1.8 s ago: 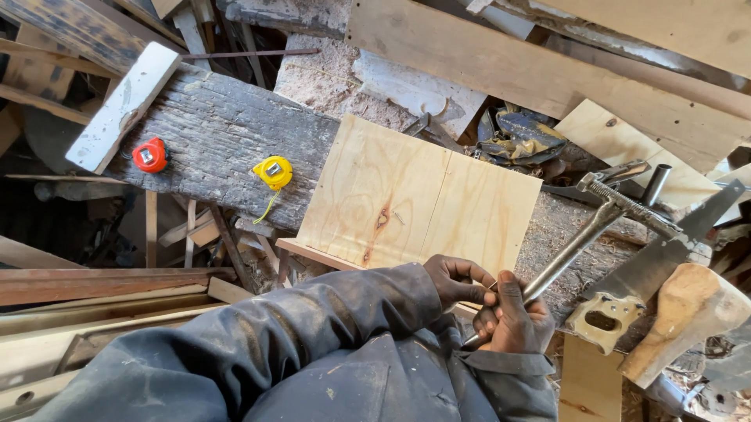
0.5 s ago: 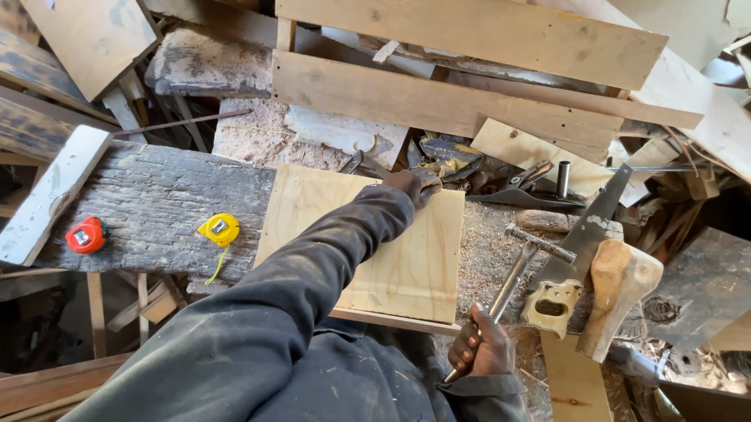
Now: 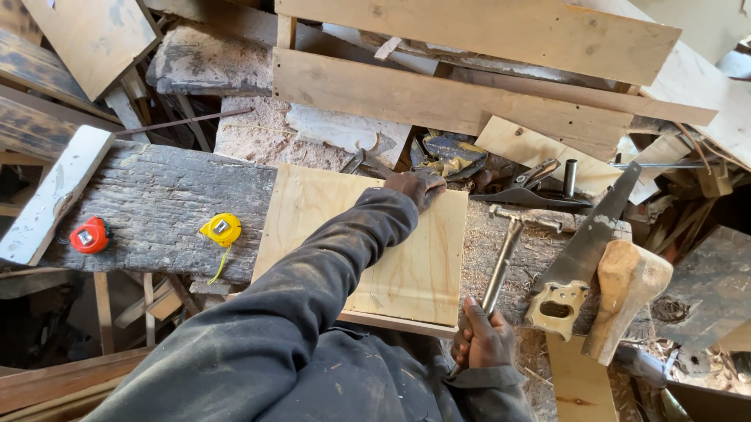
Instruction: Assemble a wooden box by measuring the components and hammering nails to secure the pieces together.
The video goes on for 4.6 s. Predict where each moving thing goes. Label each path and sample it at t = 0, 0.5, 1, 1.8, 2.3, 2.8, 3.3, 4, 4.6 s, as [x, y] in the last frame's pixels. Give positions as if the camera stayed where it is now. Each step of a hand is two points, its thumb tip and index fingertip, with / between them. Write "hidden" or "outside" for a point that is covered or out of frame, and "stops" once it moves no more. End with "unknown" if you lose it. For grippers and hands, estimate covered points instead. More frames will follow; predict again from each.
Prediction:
metal hammer with pipe handle: [502, 263] [467, 232] [475, 222] [501, 239] [473, 227] [515, 226] [525, 226] [493, 246] [526, 292]
left hand: [441, 190]/[442, 183] [441, 193]/[441, 185] [439, 193]/[441, 188] [433, 192]/[426, 191] [432, 193]/[425, 193] [432, 191]/[426, 193] [432, 191]/[425, 195] [433, 186]/[425, 197] [440, 226]/[456, 220]
right hand: [469, 299]/[468, 309] [460, 265]/[448, 279] [471, 252]/[451, 263] [483, 271]/[466, 290] [480, 248]/[471, 274] [513, 247]/[488, 269] [499, 250]/[481, 270] [489, 275]/[479, 297] [481, 329]/[488, 341]

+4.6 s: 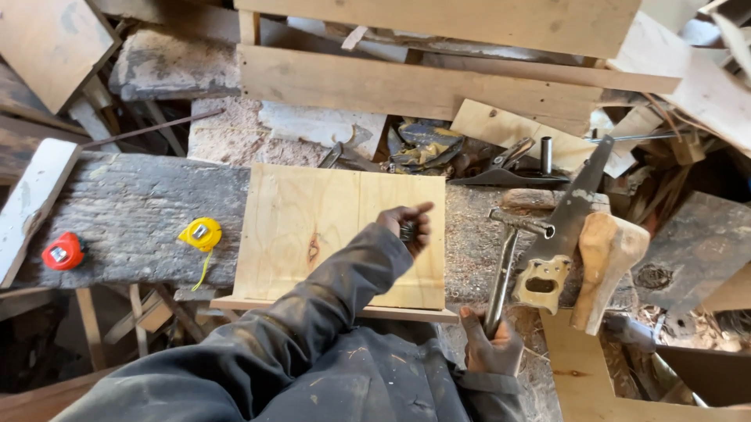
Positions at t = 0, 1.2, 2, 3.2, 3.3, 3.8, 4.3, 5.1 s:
metal hammer with pipe handle: [503, 270] [465, 243] [448, 260] [454, 336] [450, 339] [445, 347] [457, 358] [471, 343]
small nail: hidden [433, 277] hidden hidden hidden [408, 302] [408, 304] hidden
left hand: [415, 213]/[431, 205] [426, 277]/[433, 276] [373, 265]/[369, 263] [401, 300]/[401, 302] [399, 301]/[396, 303] [395, 301]/[406, 302] [389, 302]/[401, 304] [412, 261]/[423, 248]
right hand: [463, 311]/[471, 321] [435, 282]/[438, 295] [424, 300]/[425, 312] [459, 376]/[451, 401] [460, 377]/[452, 408] [464, 384]/outside [469, 390]/[461, 412] [479, 373]/[468, 408]

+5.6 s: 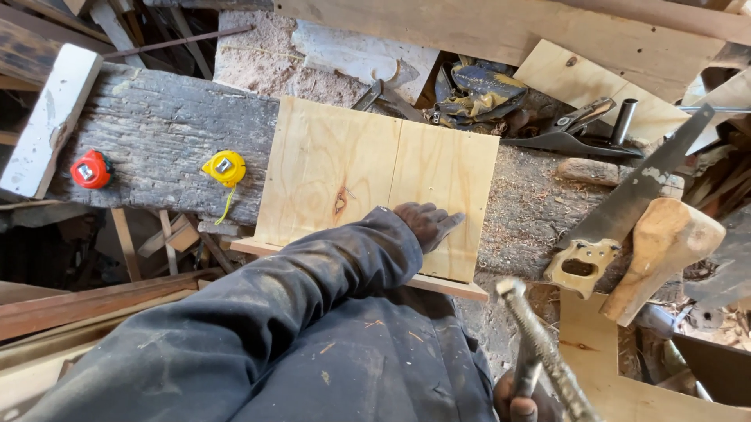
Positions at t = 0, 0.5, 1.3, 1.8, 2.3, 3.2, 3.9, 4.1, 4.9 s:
metal hammer with pipe handle: [528, 363] [481, 333] [550, 350] [536, 313] [501, 262] [521, 279] [502, 286] [521, 296] [508, 252]
left hand: [442, 228]/[462, 213] [443, 227]/[462, 214] [436, 207]/[445, 187] [439, 201]/[447, 184] [438, 201]/[447, 187] [441, 201]/[449, 187] [442, 203]/[449, 189] [443, 203]/[449, 190] [448, 207]/[446, 200]
right hand: [512, 386]/[498, 401] [496, 364]/[494, 371] [522, 350]/[524, 347] [541, 314]/[537, 318] [537, 294]/[535, 298] [554, 290]/[563, 292] [528, 296]/[548, 304] [543, 304]/[554, 316] [517, 290]/[502, 314]

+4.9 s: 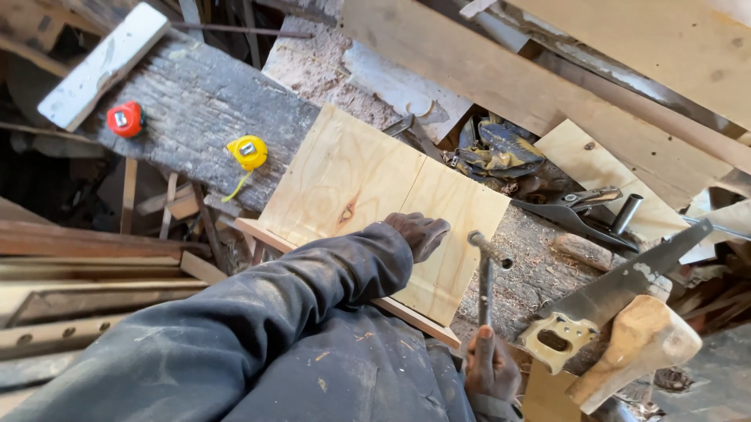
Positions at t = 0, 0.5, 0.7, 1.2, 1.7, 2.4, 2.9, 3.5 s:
metal hammer with pipe handle: [486, 293] [479, 277] [474, 274] [460, 259] [523, 290] [530, 277] [510, 291] [510, 291]
left hand: [441, 237]/[441, 231] [343, 174]/[333, 169] [236, 201]/[280, 184] [273, 202]/[252, 203] [370, 196]/[378, 207] [565, 318]/[560, 320] [525, 289]/[518, 272] [295, 209]/[298, 188]
right hand: [486, 331]/[466, 352] [473, 317]/[444, 339] [467, 311]/[441, 333] [448, 293]/[451, 311] [495, 315]/[501, 315] [549, 327]/[532, 312] [556, 313]/[542, 302] [466, 297]/[474, 287]

